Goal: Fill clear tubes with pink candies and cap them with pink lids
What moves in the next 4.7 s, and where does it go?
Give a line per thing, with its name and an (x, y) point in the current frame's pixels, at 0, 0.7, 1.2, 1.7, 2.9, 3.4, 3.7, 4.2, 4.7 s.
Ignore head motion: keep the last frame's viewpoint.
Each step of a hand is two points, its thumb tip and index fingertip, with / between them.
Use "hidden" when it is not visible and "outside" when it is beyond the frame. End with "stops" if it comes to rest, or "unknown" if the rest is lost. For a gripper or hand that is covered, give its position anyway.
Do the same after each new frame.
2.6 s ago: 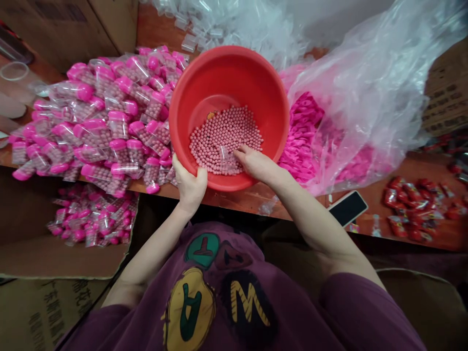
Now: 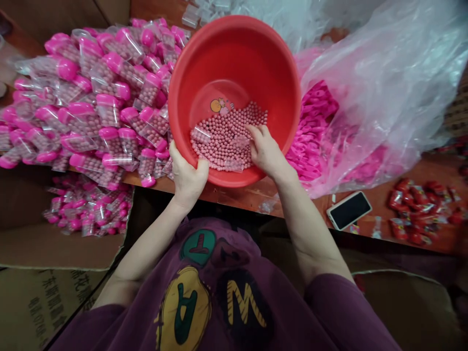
clear plastic tube: (241, 142) (237, 140) (233, 138) (233, 132) (237, 144) (236, 141) (243, 154) (228, 155) (239, 142)
right hand: (249, 143)/(241, 127) (258, 135)/(254, 133) (229, 143)/(225, 133) (231, 139)/(232, 136) (252, 152)/(245, 144) (236, 154)/(231, 151) (245, 156)/(240, 152) (228, 160)/(221, 151) (229, 149)/(237, 130)

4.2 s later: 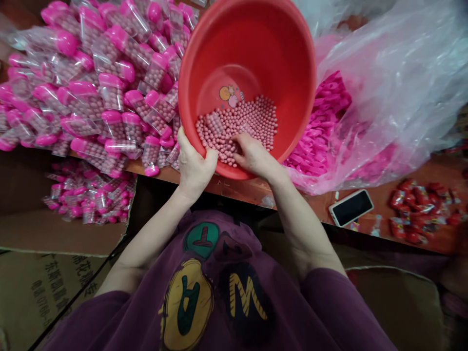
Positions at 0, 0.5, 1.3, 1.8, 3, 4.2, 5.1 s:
red plastic basin with pink candies: (247, 88) (242, 91) (233, 97) stops
clear plastic tube: (235, 146) (249, 132) (247, 125) (250, 138) (257, 150) (230, 148) (235, 153)
pink plastic lid: hidden hidden hidden (318, 144) (271, 129) (231, 127) (238, 141)
right hand: (235, 152)/(228, 142) (239, 140)/(247, 119) (315, 144)/(310, 139) (311, 140)/(312, 135) (279, 145)/(275, 136) (245, 134)/(240, 131) (262, 157)/(248, 145)

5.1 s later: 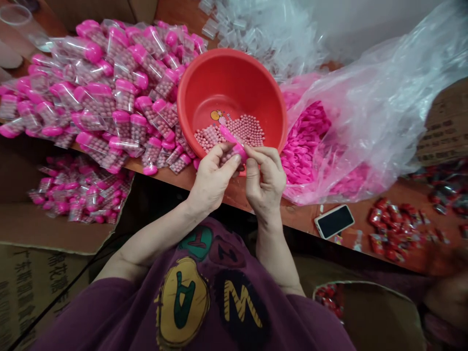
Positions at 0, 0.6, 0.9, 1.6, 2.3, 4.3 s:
clear plastic tube: (231, 155) (240, 167) (241, 168) (240, 169) hidden hidden
pink plastic lid: (235, 144) (252, 156) (252, 156) (250, 162) hidden hidden
clear plastic tube: hidden (240, 140) (240, 140) (240, 140) (244, 142) (250, 150)
left hand: (247, 150)/(238, 144) (252, 153)/(251, 153) (250, 155)/(252, 156) (256, 157)/(252, 168) unknown
right hand: (254, 159)/(243, 149) (222, 181)/(249, 138) (224, 178)/(254, 140) (223, 179)/(249, 150) (239, 145)/(240, 143) (272, 173)/(273, 171)

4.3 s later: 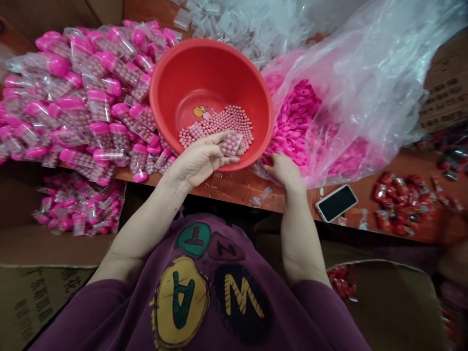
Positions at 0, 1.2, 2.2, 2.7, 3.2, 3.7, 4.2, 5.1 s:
clear plastic tube: (231, 143) (222, 145) (227, 165) (224, 163) (224, 168) (226, 172) (225, 172) (236, 198)
pink plastic lid: (268, 160) (243, 147) (232, 149) (232, 157) (233, 161) (233, 162) (233, 167) (244, 199)
left hand: (223, 159)/(241, 135) (241, 151)/(227, 138) (238, 150)/(235, 159) (240, 162)/(238, 163) (241, 165)/(241, 165) (239, 165)/(240, 165) (240, 169)/(239, 169) (245, 198)/(247, 203)
right hand: (264, 163)/(266, 160) (253, 144)/(255, 142) (242, 152)/(233, 144) (243, 169)/(233, 159) (241, 167)/(230, 156) (243, 166)/(234, 156) (240, 176)/(231, 162) (245, 160)/(213, 144)

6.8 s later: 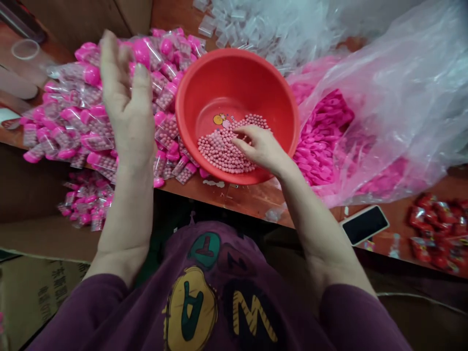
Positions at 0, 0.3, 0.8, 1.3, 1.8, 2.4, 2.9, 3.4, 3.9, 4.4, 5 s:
clear plastic tube: (230, 131) (218, 138) (241, 137) (251, 158) (251, 161) (270, 179) (266, 183) (259, 188) (260, 191) (258, 191) (263, 182)
pink plastic lid: hidden hidden hidden hidden (296, 166) (286, 148) (267, 161) (263, 166) (262, 169) (270, 172) (271, 172)
right hand: (231, 140)/(230, 135) (211, 144)/(215, 138) (232, 146)/(244, 120) (300, 161)/(297, 156) (291, 170)/(294, 165) (290, 162)/(294, 149) (278, 171)/(278, 166) (276, 178)/(265, 170) (282, 183)/(267, 170) (269, 184)/(269, 153) (257, 185)/(273, 157)

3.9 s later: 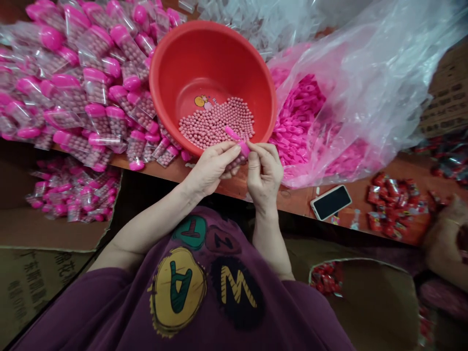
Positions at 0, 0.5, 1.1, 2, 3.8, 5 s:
clear plastic tube: (235, 160) (233, 160) (239, 154) (241, 169) hidden hidden
pink plastic lid: (239, 142) (245, 144) (248, 146) (248, 160) hidden hidden
left hand: (248, 145)/(244, 155) (243, 141)/(242, 154) (253, 161)/(247, 144) (247, 170)/(245, 177) (206, 29)/(210, 28) (239, 48)/(236, 27)
right hand: (256, 154)/(244, 144) (244, 154)/(245, 126) (235, 160)/(249, 131) (239, 172)/(248, 161) (272, 82)/(266, 90) (268, 37)/(272, 43)

